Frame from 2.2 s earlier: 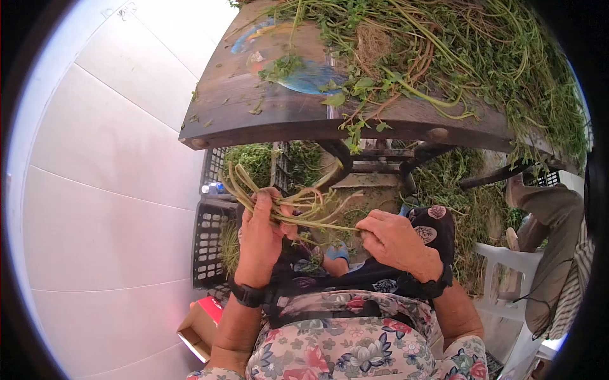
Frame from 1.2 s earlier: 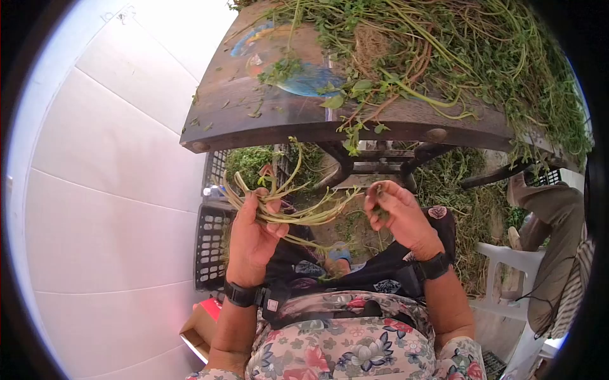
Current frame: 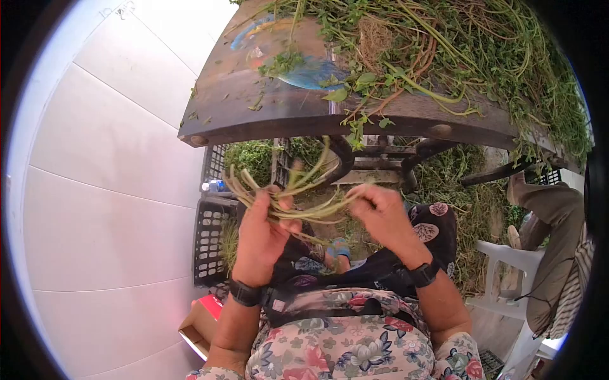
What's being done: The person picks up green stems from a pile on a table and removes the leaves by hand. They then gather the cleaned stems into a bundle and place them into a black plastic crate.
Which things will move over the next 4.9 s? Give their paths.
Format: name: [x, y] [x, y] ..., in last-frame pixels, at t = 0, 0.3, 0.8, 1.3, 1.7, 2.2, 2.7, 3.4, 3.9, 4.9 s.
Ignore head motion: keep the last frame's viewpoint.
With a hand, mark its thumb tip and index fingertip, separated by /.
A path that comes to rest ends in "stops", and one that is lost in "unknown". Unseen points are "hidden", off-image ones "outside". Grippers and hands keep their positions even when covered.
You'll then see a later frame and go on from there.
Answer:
bundle of green stems: [282, 201] [263, 188] [271, 186] [257, 187] [296, 211] [314, 220] [297, 218] [267, 214] [253, 203] [265, 207]
handful of green leaves: [366, 215] [364, 217] [345, 224] [345, 234] hidden hidden hidden [413, 192] [382, 220] [330, 230]
left hand: [259, 191]/[275, 191] [228, 182]/[240, 179] [238, 180]/[252, 174] [216, 181]/[230, 176] [303, 199]/[311, 197] [333, 220]/[338, 207] [315, 213]/[317, 208] [257, 195]/[263, 194] [210, 177]/[217, 179] [222, 177]/[232, 178]
right hand: [353, 200]/[351, 197] [366, 222]/[362, 221] [329, 227]/[328, 209] [350, 239]/[347, 236] [343, 220]/[342, 223] [346, 236]/[342, 232] [357, 225]/[351, 220] [411, 181]/[408, 174] [373, 201]/[364, 206] [336, 227]/[330, 221]

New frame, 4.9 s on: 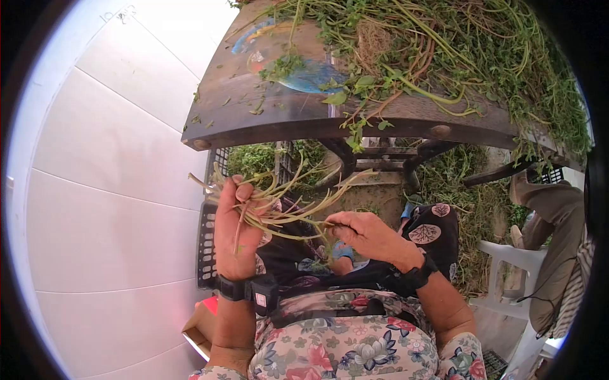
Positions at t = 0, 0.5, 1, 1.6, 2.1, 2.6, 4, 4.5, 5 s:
bundle of green stems: [267, 209] [276, 213] [289, 212] [291, 213] [270, 206] [264, 204] [271, 214] [272, 194] [205, 208]
handful of green leaves: [332, 231] [349, 223] [362, 216] [352, 224] [343, 231] [344, 243] [355, 221] [397, 213] [400, 214]
left hand: [225, 179]/[235, 180] [234, 184]/[244, 187] [258, 183]/[268, 188] [258, 182]/[268, 188] [232, 176]/[241, 184] [229, 177]/[236, 187] [236, 182]/[243, 188] [242, 184]/[261, 178] [169, 183]/[182, 183]
right hand: [338, 228]/[332, 222] [354, 226]/[352, 218] [363, 204]/[357, 206] [377, 208]/[378, 206] [344, 226]/[333, 228] [345, 242]/[341, 242] [357, 222]/[351, 218] [398, 200]/[395, 199] [401, 202]/[397, 197]

